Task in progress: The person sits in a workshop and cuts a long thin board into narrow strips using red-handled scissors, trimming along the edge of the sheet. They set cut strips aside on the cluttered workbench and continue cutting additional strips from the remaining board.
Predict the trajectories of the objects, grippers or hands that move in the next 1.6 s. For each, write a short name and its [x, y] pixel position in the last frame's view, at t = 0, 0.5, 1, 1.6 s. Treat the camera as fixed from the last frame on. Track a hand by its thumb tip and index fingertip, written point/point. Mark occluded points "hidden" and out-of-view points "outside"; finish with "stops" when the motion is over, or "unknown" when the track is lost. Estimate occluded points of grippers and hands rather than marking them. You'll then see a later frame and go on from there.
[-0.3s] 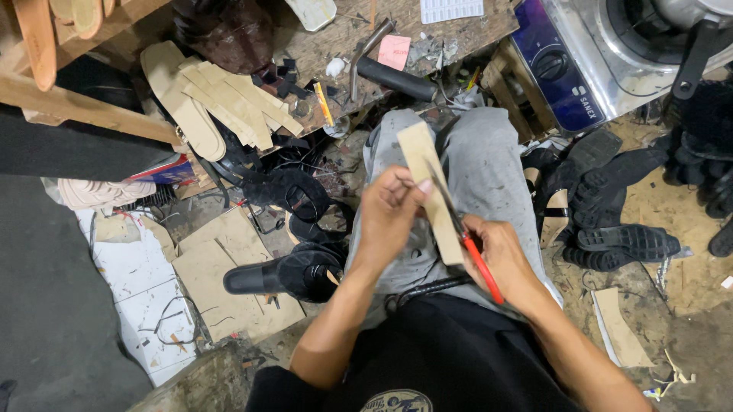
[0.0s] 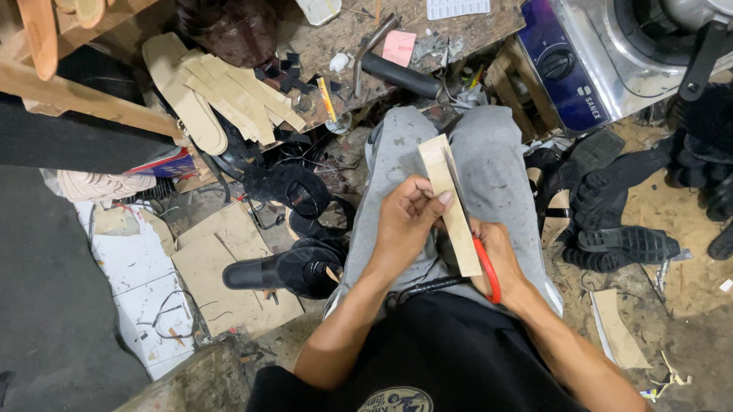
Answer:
red-handled scissors: [472, 232] [471, 228] [506, 207] [513, 191]
narrow beige board strip: [451, 206] [458, 228] [272, 115] [252, 106]
left hand: [447, 198]/[442, 194] [445, 194]/[446, 193] [227, 104]/[234, 97] [438, 204]/[439, 170]
right hand: [454, 241]/[456, 241] [456, 232]/[452, 231] [489, 210]/[498, 231] [491, 191]/[490, 207]

